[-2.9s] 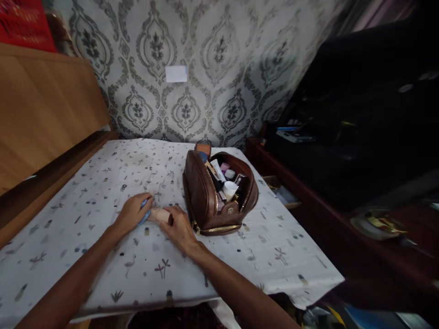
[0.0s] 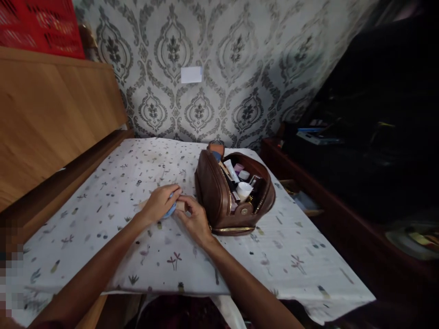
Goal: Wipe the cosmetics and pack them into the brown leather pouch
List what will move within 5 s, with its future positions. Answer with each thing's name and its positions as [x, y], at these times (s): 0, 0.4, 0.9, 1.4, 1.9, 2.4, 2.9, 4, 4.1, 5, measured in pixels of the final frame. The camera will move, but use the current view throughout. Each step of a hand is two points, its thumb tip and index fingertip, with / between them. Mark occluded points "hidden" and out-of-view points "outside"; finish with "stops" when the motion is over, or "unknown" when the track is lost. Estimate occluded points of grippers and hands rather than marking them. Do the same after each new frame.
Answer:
beige cosmetic tube: [178, 207] [168, 205] [167, 206] [163, 206] [167, 205] [166, 206] [164, 205] [165, 208] [165, 208] [165, 212]
blue wiping cloth: [170, 208] [150, 208] [148, 203] [147, 204] [147, 205] [146, 206] [144, 205] [145, 206] [146, 206] [150, 209]
left hand: [179, 189]/[177, 198] [162, 189]/[161, 198] [157, 184]/[157, 193] [158, 185]/[156, 196] [157, 186]/[156, 196] [155, 186]/[155, 196] [154, 185]/[154, 195] [156, 187]/[155, 198] [156, 188]/[155, 198] [159, 190]/[155, 200]

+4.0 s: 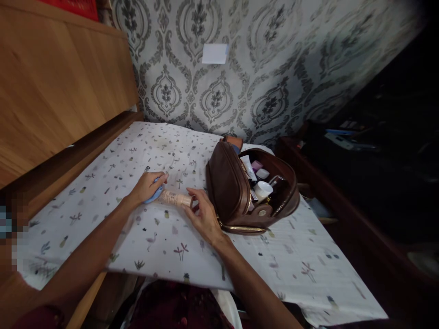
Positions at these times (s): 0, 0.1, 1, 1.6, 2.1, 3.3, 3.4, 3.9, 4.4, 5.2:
beige cosmetic tube: [176, 198] [175, 198] [174, 202] [176, 200] [191, 203] [313, 172] [302, 165] [265, 165] [258, 170] [261, 169]
blue wiping cloth: [155, 194] [156, 194] [159, 197] [155, 201] [170, 209] [215, 231] [211, 232] [195, 237] [194, 237] [198, 192]
left hand: [168, 175]/[165, 186] [168, 176]/[165, 186] [170, 179]/[165, 189] [168, 181]/[163, 191] [179, 184]/[176, 195] [254, 199]/[245, 208] [251, 205]/[242, 214] [230, 218]/[223, 228] [227, 220]/[220, 231] [219, 169]/[215, 175]
right hand: [184, 205]/[185, 191] [186, 202]/[185, 193] [185, 204]/[183, 198] [184, 206]/[183, 198] [178, 209]/[180, 196] [267, 154]/[258, 157] [265, 148]/[261, 157] [244, 152]/[251, 162] [240, 154]/[245, 162] [258, 156]/[252, 160]

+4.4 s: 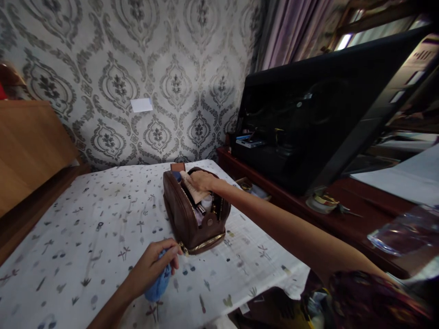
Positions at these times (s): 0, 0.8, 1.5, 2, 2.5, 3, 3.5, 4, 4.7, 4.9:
blue wiping cloth: [158, 282] [151, 230] [162, 197] [166, 195] [166, 196] [168, 197] [168, 197] [156, 206] [157, 203] [157, 203]
left hand: [179, 246]/[181, 260] [161, 201]/[164, 206] [167, 172]/[170, 171] [175, 171]/[179, 172] [173, 172]/[176, 171] [174, 172]/[177, 171] [173, 173]/[177, 171] [169, 182]/[169, 175] [180, 170]/[186, 165] [184, 166]/[186, 162]
right hand: [182, 179]/[190, 183] [193, 176]/[192, 180] [195, 166]/[194, 170] [195, 171]/[196, 169] [187, 163]/[188, 165] [182, 158]/[183, 159] [186, 159]/[186, 158] [186, 157]/[186, 155] [189, 160]/[187, 156] [189, 161]/[187, 156]

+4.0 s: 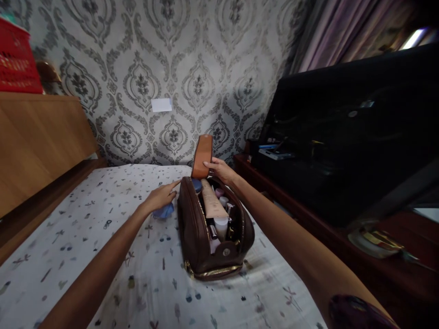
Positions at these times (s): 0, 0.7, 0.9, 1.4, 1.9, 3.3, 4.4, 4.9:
left hand: [181, 188]/[182, 179] [194, 177]/[201, 171] [198, 173]/[201, 169] [199, 175]/[203, 172] [202, 183]/[207, 177] [203, 211]/[217, 190] unknown
right hand: [202, 164]/[202, 161] [205, 167]/[204, 162] [206, 168]/[204, 162] [212, 169]/[209, 161] [213, 189]/[211, 180] [237, 219]/[228, 207] unknown

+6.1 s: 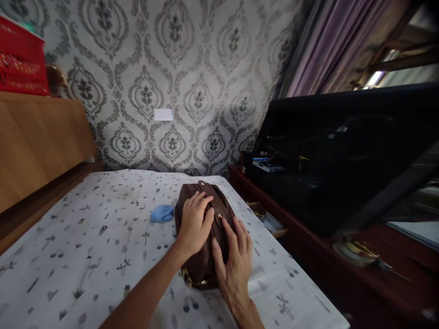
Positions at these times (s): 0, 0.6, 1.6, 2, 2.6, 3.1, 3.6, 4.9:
left hand: [208, 207]/[213, 198] [199, 192]/[202, 186] [200, 205]/[207, 198] [204, 203]/[207, 197] [223, 267]/[223, 218] [221, 253]/[217, 211] [186, 179]/[186, 185] unknown
right hand: [216, 239]/[222, 218] [207, 219]/[215, 198] [203, 217]/[210, 195] [204, 211]/[211, 197] [207, 213]/[211, 196] [202, 225]/[212, 202] [199, 224]/[212, 209] [199, 225]/[212, 207]

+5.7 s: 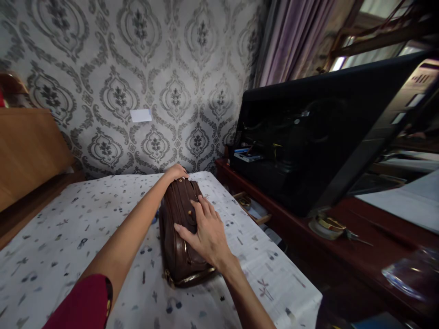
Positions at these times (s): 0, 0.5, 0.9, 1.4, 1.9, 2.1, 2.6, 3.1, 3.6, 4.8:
left hand: [190, 172]/[187, 172] [187, 170]/[184, 170] [188, 167]/[184, 173] [189, 172]/[183, 176] [190, 172]/[185, 175] [182, 175]/[179, 176] [171, 177]/[167, 180] [172, 174]/[170, 180] [175, 180]/[177, 179] [193, 180]/[188, 182]
right hand: [176, 224]/[190, 202] [175, 224]/[189, 200] [175, 222]/[189, 204] [175, 221]/[189, 204] [175, 222]/[188, 205] [176, 221]/[188, 204] [177, 220]/[185, 202] [187, 218]/[185, 203] [190, 222]/[190, 205] [190, 230]/[192, 217]

